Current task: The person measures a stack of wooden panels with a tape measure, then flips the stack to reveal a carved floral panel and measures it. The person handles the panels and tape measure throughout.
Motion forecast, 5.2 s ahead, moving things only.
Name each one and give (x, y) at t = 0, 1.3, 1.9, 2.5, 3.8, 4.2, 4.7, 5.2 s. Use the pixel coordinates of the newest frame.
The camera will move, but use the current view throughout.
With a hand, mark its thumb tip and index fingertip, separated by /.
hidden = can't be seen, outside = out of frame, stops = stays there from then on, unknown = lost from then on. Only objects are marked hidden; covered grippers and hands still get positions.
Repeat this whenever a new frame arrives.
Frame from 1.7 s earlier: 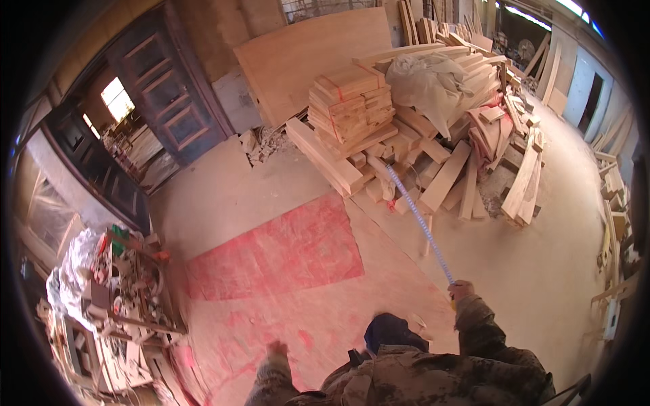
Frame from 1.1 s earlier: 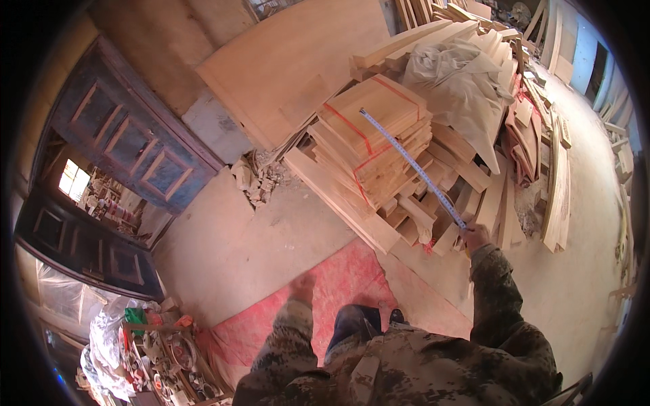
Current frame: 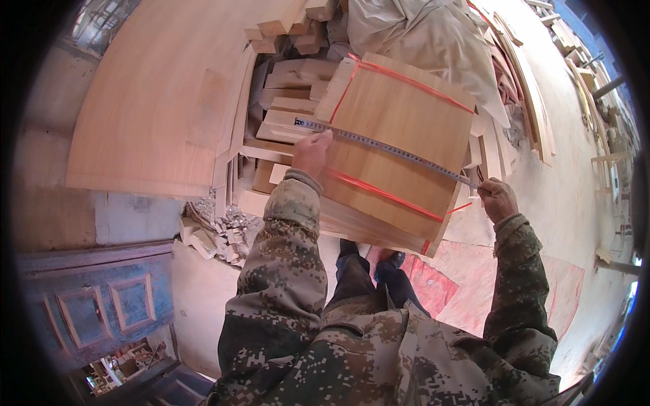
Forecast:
yellow tape measure: (398, 152) (387, 155) (387, 156) (396, 160) (388, 156) stops
left hand: (330, 132)/(332, 138) (327, 131)/(329, 128) (324, 134)/(324, 130) (312, 129)/(313, 121) (311, 129)/(313, 121) (313, 129)/(313, 119) (317, 130)/(315, 125) (321, 131)/(319, 125)
right hand: (481, 190)/(482, 190) (480, 202)/(481, 202) (479, 201)/(478, 205) (461, 195)/(463, 197) (459, 191)/(451, 185) (460, 191)/(453, 186) (462, 193)/(458, 201) (464, 196)/(461, 198)

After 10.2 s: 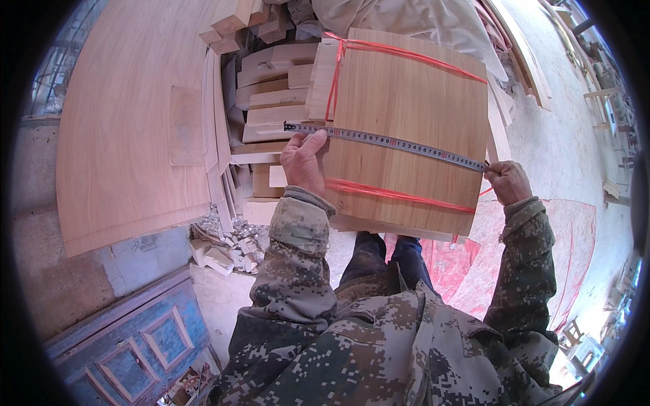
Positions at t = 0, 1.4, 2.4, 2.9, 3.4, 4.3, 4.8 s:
left hand: (320, 131)/(317, 127) (319, 131)/(317, 125) (317, 130)/(313, 125) (316, 129)/(311, 125) (311, 131)/(309, 121) (297, 129)/(296, 119) (298, 129)/(297, 122)
right hand: (488, 171)/(489, 176) (486, 166)/(490, 173) (485, 166)/(487, 170) (486, 165)/(486, 170) (481, 165)/(481, 164) (476, 165)/(475, 164) (472, 165)/(475, 164)

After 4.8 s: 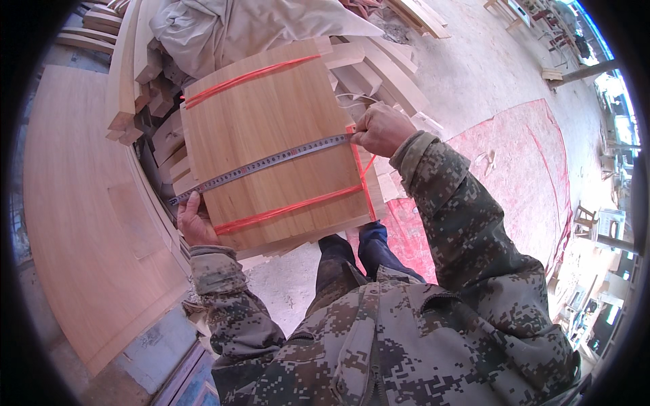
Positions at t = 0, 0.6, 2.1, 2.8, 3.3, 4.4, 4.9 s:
yellow tape measure: (272, 159) (271, 165) (286, 161) (363, 119) (382, 116) (407, 148) (385, 141)
red twine loop: (291, 207) (291, 207) (291, 207) (291, 207) (291, 207) (319, 244) (321, 244)
left hand: (193, 193)/(190, 188) (200, 192)/(194, 186) (202, 190)/(200, 188) (248, 239)/(220, 212) (259, 243)/(218, 205) (299, 264)/(301, 261) (262, 263)/(238, 250)
right hand: (353, 141)/(359, 138) (369, 142)/(373, 139) (361, 142)/(364, 141) (381, 177)/(376, 181) (391, 169)/(380, 169) (396, 188)/(387, 185) (383, 187)/(373, 189)

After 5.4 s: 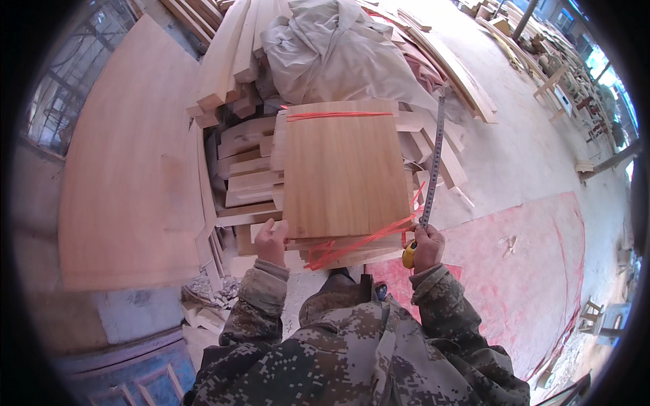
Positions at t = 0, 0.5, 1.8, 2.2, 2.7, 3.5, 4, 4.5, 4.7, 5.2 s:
yellow tape measure: (434, 178) (427, 182) (409, 248) (379, 270) (377, 271) (355, 287) (373, 285) (386, 275) (381, 274) (355, 274)
wooden panel with floral carving on one face: (345, 170) (345, 173) (339, 178) (344, 184) (345, 182) (343, 181) (341, 184) (351, 191) (352, 193) (347, 185)
red twine loop: (339, 114) (339, 114) (339, 114) (339, 114) (341, 125) (337, 124) (339, 126) (372, 125) (384, 125) (382, 118)
left hand: (283, 222)/(275, 219) (280, 221)/(269, 209) (281, 206)/(284, 215) (299, 138)/(292, 120) (284, 132)/(290, 123) (282, 129)/(293, 114) (282, 129)/(293, 118) (367, 126)/(371, 112) (379, 122)/(377, 119) (380, 116)/(384, 116)
right hand: (419, 226)/(410, 229) (413, 227)/(408, 218) (397, 249)/(399, 245) (391, 245)/(387, 247) (387, 249)/(398, 237) (364, 260)/(358, 268) (390, 259)/(385, 261) (401, 250)/(399, 249) (395, 251)/(392, 251) (369, 250)/(370, 247)

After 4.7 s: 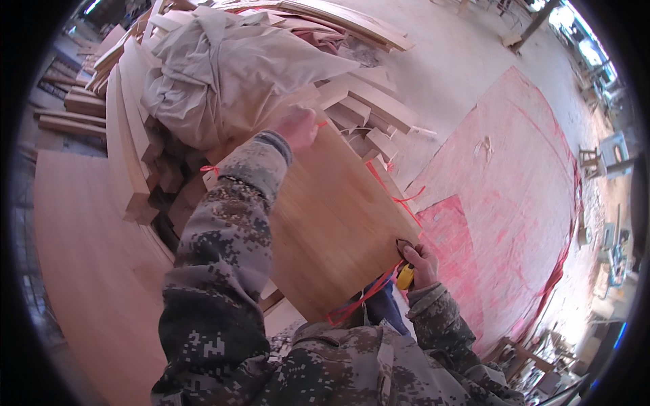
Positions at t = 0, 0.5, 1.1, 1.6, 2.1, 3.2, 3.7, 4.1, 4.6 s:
yellow tape measure: (405, 276) (383, 294) (387, 289) (392, 302) (404, 296) (427, 285) (405, 298) (419, 304) (383, 321)
wooden panel with floral carving on one face: (330, 218) (321, 218) (320, 221) (328, 230) (313, 223) (260, 241) (312, 253) (322, 256) (321, 224)
red twine loop: (318, 125) (311, 118) hidden hidden (262, 141) stops
left hand: (311, 125)/(307, 123) (308, 118)/(312, 115) (318, 112)/(316, 113) (317, 111)/(321, 106) (324, 315)/(321, 289) (192, 291)/(185, 275) (290, 328)/(283, 316) (232, 282)/(231, 274) (342, 295)/(344, 297)
right hand: (407, 247)/(402, 247) (382, 264)/(381, 259) (386, 259)/(382, 257) (394, 266)/(388, 262) (402, 267)/(398, 261) (425, 267)/(415, 256) (387, 280)/(379, 267) (399, 288)/(391, 278) (370, 337)/(362, 306)

